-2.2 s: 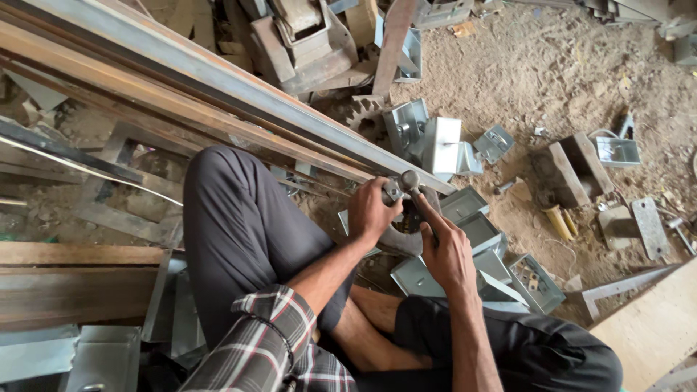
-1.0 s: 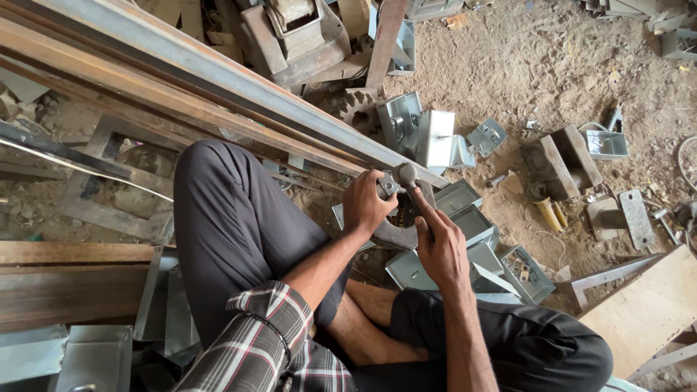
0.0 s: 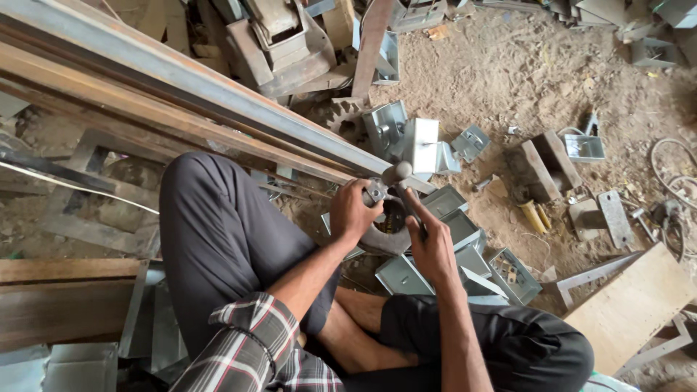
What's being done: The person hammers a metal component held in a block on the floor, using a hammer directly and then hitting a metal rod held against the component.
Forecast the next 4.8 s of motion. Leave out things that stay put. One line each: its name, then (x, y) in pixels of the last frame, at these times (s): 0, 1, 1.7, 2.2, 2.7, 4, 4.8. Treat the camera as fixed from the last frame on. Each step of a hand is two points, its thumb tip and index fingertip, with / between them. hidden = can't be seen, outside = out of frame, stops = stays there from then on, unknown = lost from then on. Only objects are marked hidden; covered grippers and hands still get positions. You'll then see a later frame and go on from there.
ball-peen hammer with metal handle: (411, 205) (414, 227) (411, 220) stops
short metal rod punch: (374, 193) (382, 186) (390, 195) stops
left hand: (382, 199)/(371, 185) (392, 186)/(389, 183) (400, 195)/(397, 189) stops
right hand: (408, 218)/(409, 187) (412, 240)/(419, 214) (412, 237)/(416, 203) stops

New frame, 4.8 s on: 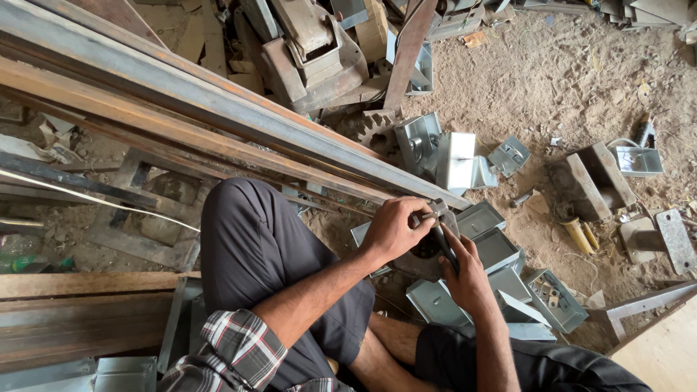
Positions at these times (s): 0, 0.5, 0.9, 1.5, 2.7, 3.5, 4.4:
ball-peen hammer with metal handle: (443, 241) (443, 241) (444, 242) (443, 241) (445, 242) (445, 243) (420, 227)
short metal rod punch: (423, 218) (422, 218) (422, 218) (422, 219) (421, 220) (422, 221) (373, 202)
left hand: (434, 219)/(429, 216) (434, 221)/(430, 216) (434, 220)/(430, 216) (434, 221)/(430, 217) (430, 225)/(429, 219) (433, 225)/(432, 221) (388, 207)/(386, 199)
right hand: (442, 259)/(445, 226) (442, 260)/(446, 225) (442, 260)/(446, 225) (443, 260)/(446, 225) (433, 260)/(445, 223) (442, 257)/(446, 224) (398, 224)/(396, 205)

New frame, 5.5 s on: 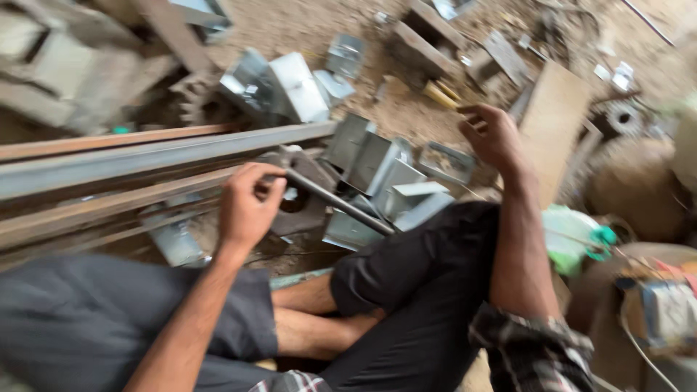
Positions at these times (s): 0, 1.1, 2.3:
short metal rod punch: (268, 180) (378, 162) hidden
left hand: (280, 180)/(282, 173) (390, 157)/(389, 160) (442, 160)/(444, 155)
right hand: (462, 125)/(460, 109) (358, 307)/(363, 299) (326, 372)/(341, 370)

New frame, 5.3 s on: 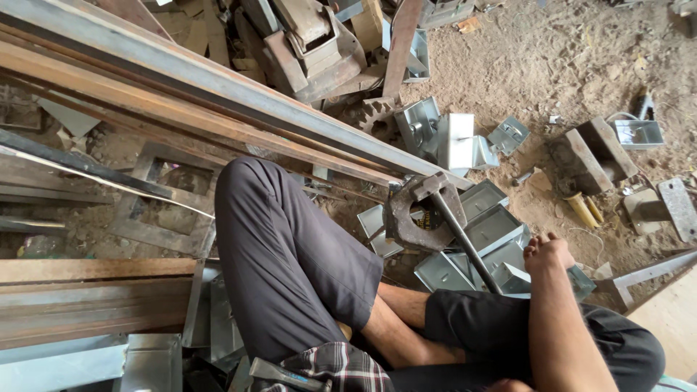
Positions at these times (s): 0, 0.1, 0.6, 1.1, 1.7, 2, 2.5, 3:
left hand: outside outside outside (476, 283)/(479, 279) (275, 85)/(302, 73) (272, 91)/(299, 78) (273, 93)/(299, 78) (278, 94)/(306, 81)
right hand: (556, 242)/(550, 234) (549, 237)/(543, 231) (545, 233)/(542, 226) (553, 209)/(549, 199) (306, 285)/(322, 249) (332, 272)/(349, 236) (339, 275)/(354, 235) (342, 281)/(350, 248)

